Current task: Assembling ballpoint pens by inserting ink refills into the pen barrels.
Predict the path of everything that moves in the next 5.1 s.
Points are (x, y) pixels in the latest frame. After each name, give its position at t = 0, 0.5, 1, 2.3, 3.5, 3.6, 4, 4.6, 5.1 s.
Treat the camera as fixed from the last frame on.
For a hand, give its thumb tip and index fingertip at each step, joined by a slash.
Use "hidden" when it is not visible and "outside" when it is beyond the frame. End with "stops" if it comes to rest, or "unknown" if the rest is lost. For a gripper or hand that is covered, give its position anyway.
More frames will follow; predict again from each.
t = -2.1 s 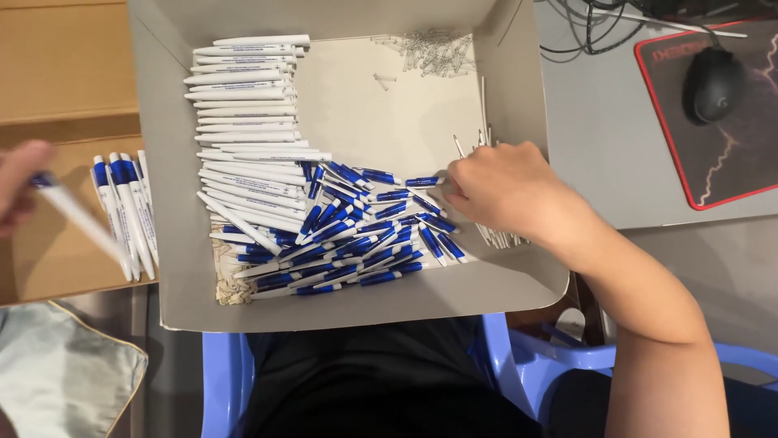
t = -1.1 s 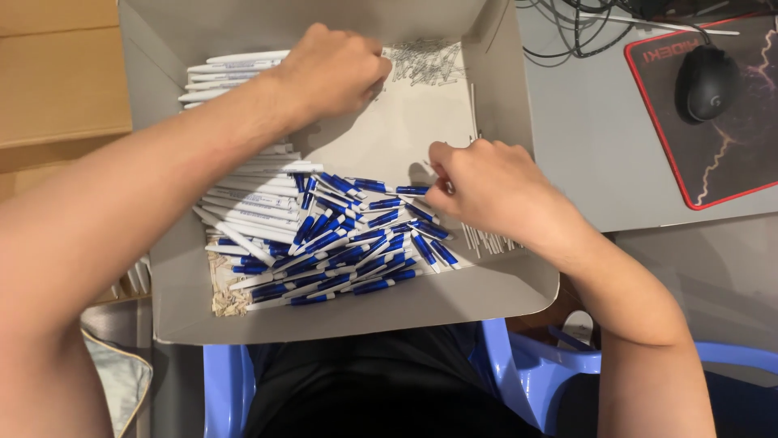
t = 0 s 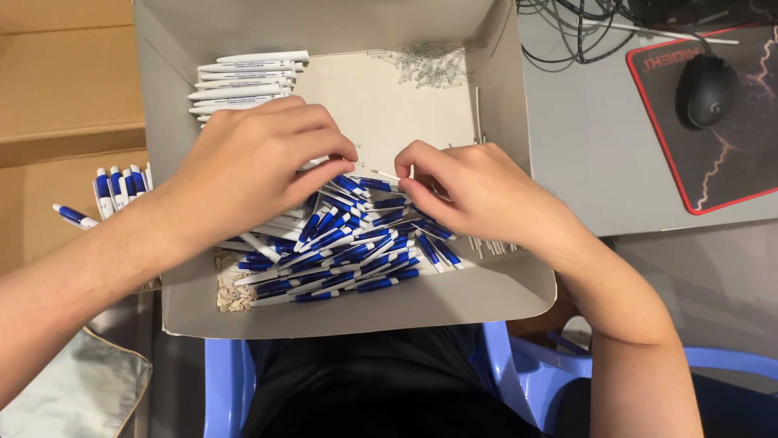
thin white ink refill: (389, 176) (389, 183) (390, 184) (426, 157) (431, 174) (429, 173) (428, 177) (432, 179) hidden
small metal spring: (359, 164) (366, 177) (370, 179) (389, 152) (396, 175) (392, 175) (392, 179) hidden hidden
white pen barrel: hidden hidden hidden hidden (309, 157) (322, 167) (338, 185) (364, 182) (388, 177)
left hand: (348, 164)/(346, 162) (355, 177)/(348, 173) (355, 175)/(351, 174) (367, 161)/(385, 103) (322, 167)/(320, 156) (337, 175)/(328, 163) (352, 188)/(343, 181) (374, 189)/(374, 177) (384, 193)/(387, 176)
right hand: (409, 181)/(410, 178) (406, 185)/(408, 184) (408, 187)/(408, 185) (417, 154)/(416, 159) (421, 178)/(419, 175) (421, 176)/(422, 177) (421, 182)/(422, 181) (411, 183)/(405, 148) (387, 209)/(381, 166)

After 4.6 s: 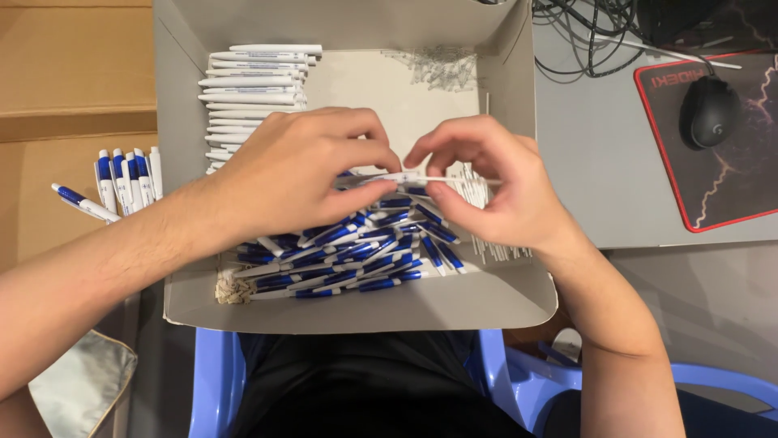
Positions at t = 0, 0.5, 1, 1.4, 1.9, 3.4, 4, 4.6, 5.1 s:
white pen barrel: (379, 179) (404, 176) (406, 179) (403, 181) (404, 181) (405, 184) (408, 186) stops
small beige click piece: hidden hidden hidden hidden hidden (398, 156) (405, 164) (416, 156) (411, 153)
left hand: (392, 186)/(391, 174) (404, 190)/(407, 173) (238, 200)/(220, 222) (230, 224)/(224, 241) (229, 237)/(221, 253) (389, 156)/(402, 156) (398, 164)/(407, 166) (401, 197)/(411, 114) (341, 184)/(355, 176)
right hand: (430, 181)/(428, 146) (403, 206)/(399, 163) (403, 202)/(397, 201) (400, 204)/(402, 205) (403, 202)/(402, 202) (407, 208)/(418, 207) (408, 210)/(416, 205) (410, 200)/(428, 203) (404, 199)/(408, 202)

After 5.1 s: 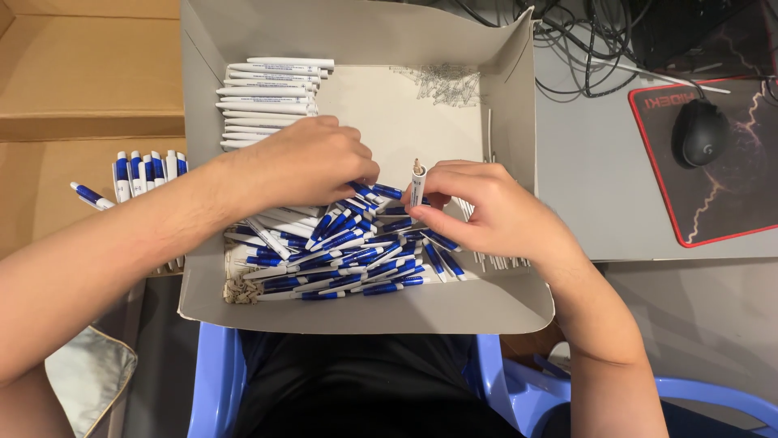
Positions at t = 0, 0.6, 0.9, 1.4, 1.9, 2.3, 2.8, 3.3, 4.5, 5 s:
white pen barrel: (417, 191) (418, 187) (416, 193) (413, 196) (420, 178) (413, 184) (395, 194) (409, 189) hidden (412, 199)
blue pen cap with white clip: (362, 189) (375, 160) (373, 126) (388, 149) (362, 159) (367, 187) (364, 195) (377, 194) hidden (375, 201)
left hand: (347, 192)/(361, 185) (368, 170)/(381, 156) (369, 131)/(366, 116) (380, 151)/(383, 136) (353, 168)/(353, 161) (354, 198)/(360, 195) (365, 208)/(370, 197) outside/(273, 437) (392, 282)/(415, 217) (373, 210)/(388, 199)
right hand: (409, 207)/(413, 210) (410, 205)/(418, 211) (414, 209)/(428, 217) (414, 211)/(428, 216) (427, 184)/(402, 172) (419, 185)/(404, 185) (409, 198)/(375, 182) (411, 195)/(395, 187) (433, 194)/(413, 188) (420, 200)/(398, 194)

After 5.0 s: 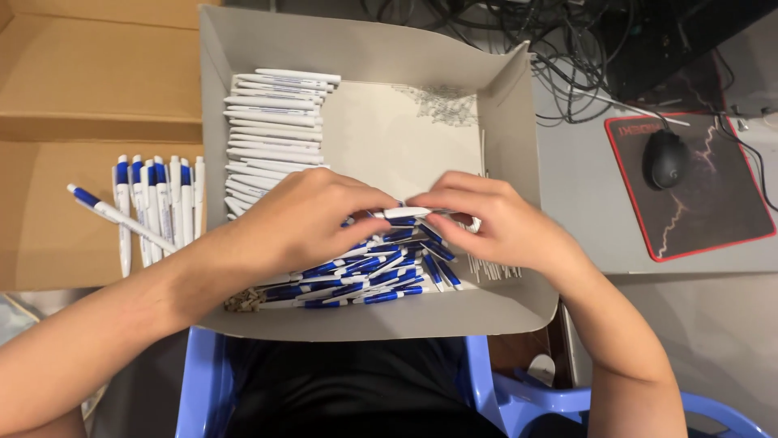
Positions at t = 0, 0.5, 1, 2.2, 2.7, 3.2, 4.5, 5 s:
white pen barrel: (422, 212) (433, 201) (438, 196) (419, 206) (418, 206) (413, 209) (400, 216) (370, 203)
blue pen cap with white clip: (387, 213) (402, 196) (399, 190) (345, 203) (349, 202) (351, 204) (354, 219) (329, 165)
left hand: (384, 221)/(397, 211) (368, 208)/(390, 197) (364, 200)/(386, 182) (325, 217)/(337, 201) (325, 214)/(339, 204) (327, 218)/(339, 203) (339, 234)/(340, 222) (312, 184)/(325, 166)
right hand: (430, 213)/(409, 207) (439, 196)/(426, 199) (447, 191)/(434, 199) (439, 210)/(424, 204) (438, 210)/(428, 215) (433, 210)/(421, 212) (430, 216)/(424, 216) (419, 235)/(408, 223)

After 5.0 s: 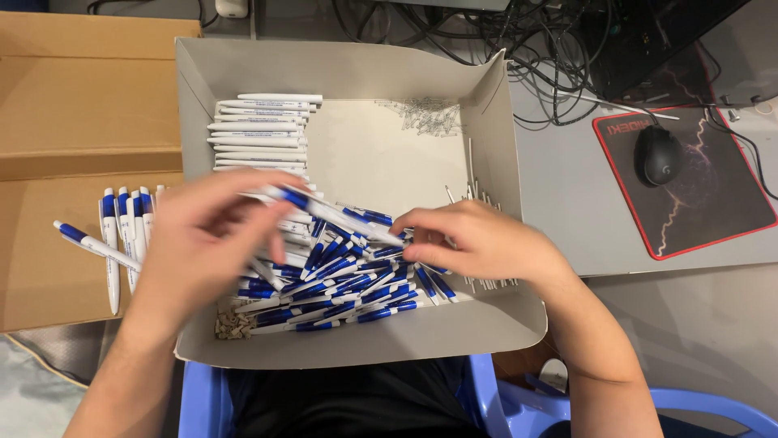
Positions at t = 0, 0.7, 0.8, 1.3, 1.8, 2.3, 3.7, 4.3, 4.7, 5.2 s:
white pen barrel: (353, 224) (166, 211) (147, 210) (190, 218) stops
blue pen cap with white clip: (292, 197) (80, 155) (67, 152) (162, 193) stops
thin white ink refill: hidden hidden hidden hidden hidden (455, 199) (420, 213) (407, 215) (405, 220) (412, 210)
small metal spring: hidden hidden hidden hidden hidden hidden hidden (379, 203) (390, 213) (401, 207)
right hand: (406, 251)/(396, 240) (413, 274)/(411, 270) (414, 274)/(412, 270) (415, 271)/(419, 271) (451, 220)/(467, 226) (460, 239)/(472, 241) (433, 222)/(439, 231) (426, 226)/(422, 224) (424, 228)/(420, 225) (428, 212)/(423, 210)

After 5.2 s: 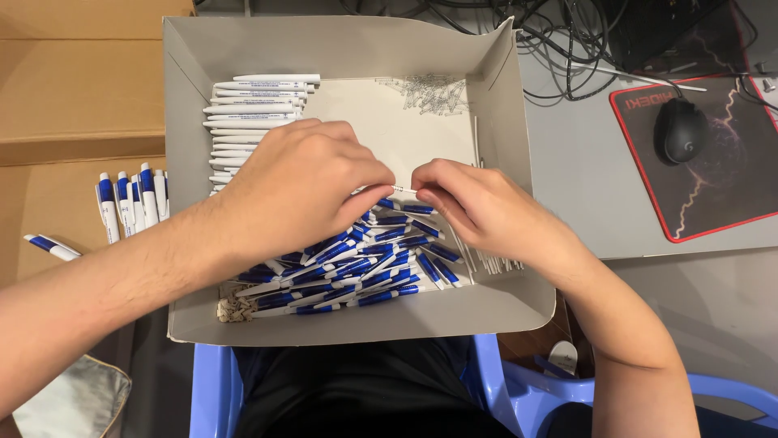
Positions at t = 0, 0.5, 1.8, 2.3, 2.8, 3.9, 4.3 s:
thin white ink refill: (410, 191) (417, 186) (427, 190) (419, 191) (416, 201) hidden hidden
small metal spring: (397, 189) hidden (398, 180) (389, 188) (381, 206) hidden hidden
white pen barrel: hidden hidden (303, 179) (288, 185) (339, 216) (407, 190) (422, 188)
left hand: (388, 192)/(381, 191) (395, 188)/(371, 202) (267, 215)/(290, 217) (307, 205)/(315, 183) (353, 232)/(354, 210) (403, 203)/(401, 173) (312, 185)/(322, 174)
right hand: (426, 193)/(421, 192) (431, 183)/(428, 191) (432, 183)/(421, 193) (428, 189)/(425, 193) (417, 200)/(418, 204) (407, 214)/(408, 211) (418, 198)/(408, 201)

